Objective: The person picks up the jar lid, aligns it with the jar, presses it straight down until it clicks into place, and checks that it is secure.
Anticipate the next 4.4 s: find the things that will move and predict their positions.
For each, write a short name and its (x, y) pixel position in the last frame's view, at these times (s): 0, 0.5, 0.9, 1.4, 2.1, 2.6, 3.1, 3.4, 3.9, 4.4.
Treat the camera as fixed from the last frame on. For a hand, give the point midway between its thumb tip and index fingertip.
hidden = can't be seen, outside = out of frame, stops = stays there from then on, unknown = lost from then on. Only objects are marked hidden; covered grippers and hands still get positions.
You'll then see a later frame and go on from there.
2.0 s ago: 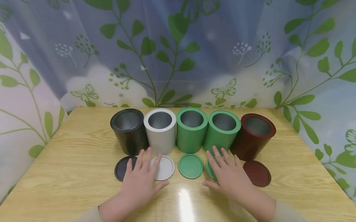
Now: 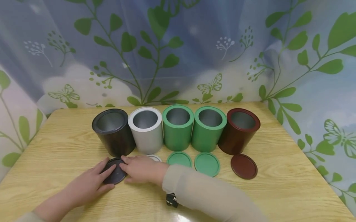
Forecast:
black round jar lid: (115, 171) (116, 172) (113, 169) (112, 163) (110, 150) (112, 139) (111, 133) (111, 131) (112, 126) (113, 122)
left hand: (120, 173) (121, 175) (119, 172) (119, 165) (118, 153) (117, 144) (116, 138) (116, 135) (117, 131) (115, 128)
right hand: (125, 169) (126, 170) (124, 168) (124, 162) (124, 150) (124, 141) (123, 134) (122, 132) unknown

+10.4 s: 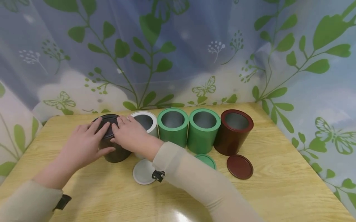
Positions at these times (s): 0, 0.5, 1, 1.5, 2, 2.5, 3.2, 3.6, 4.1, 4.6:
left hand: (116, 136) (121, 131) (117, 133) (115, 133) (120, 144) (131, 161) (144, 169) (147, 171) (148, 174) (147, 171)
right hand: (116, 132) (117, 130) (117, 130) (115, 130) (122, 141) (139, 155) (153, 166) stops

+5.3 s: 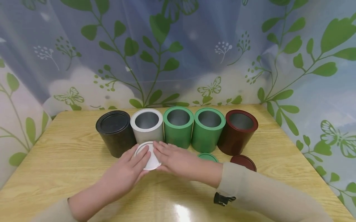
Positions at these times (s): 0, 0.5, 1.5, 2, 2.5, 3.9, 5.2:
white round jar lid: (149, 156) (147, 146) (146, 127) (147, 120) stops
left hand: (151, 158) (150, 150) (147, 133) (148, 125) (148, 123) (150, 121) (149, 130)
right hand: (157, 156) (156, 148) unknown

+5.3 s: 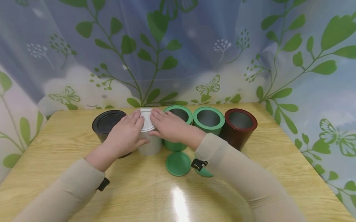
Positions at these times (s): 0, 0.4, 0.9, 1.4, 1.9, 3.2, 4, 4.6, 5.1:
left hand: (147, 129) (147, 129) (148, 129) (150, 134) (155, 127) (148, 126) (149, 134) (158, 152) (169, 165)

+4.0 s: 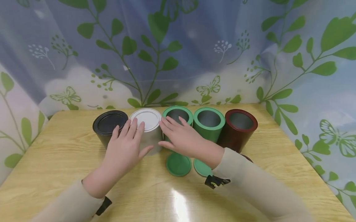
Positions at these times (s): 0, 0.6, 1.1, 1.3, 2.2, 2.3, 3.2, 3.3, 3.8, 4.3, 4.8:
green round jar lid: (179, 164) (179, 164) (179, 164) (179, 164) (178, 163) (178, 162) (178, 143) (178, 140) (178, 127) (177, 117) (177, 116)
left hand: (150, 134) (159, 152) (170, 165) (173, 165) (177, 165) (177, 164) (180, 148) (180, 145) (180, 133) unknown
right hand: (160, 132) (174, 150) (183, 162) (182, 164) (182, 163) (182, 162) (185, 146) (184, 143) (183, 130) (181, 120) (181, 119)

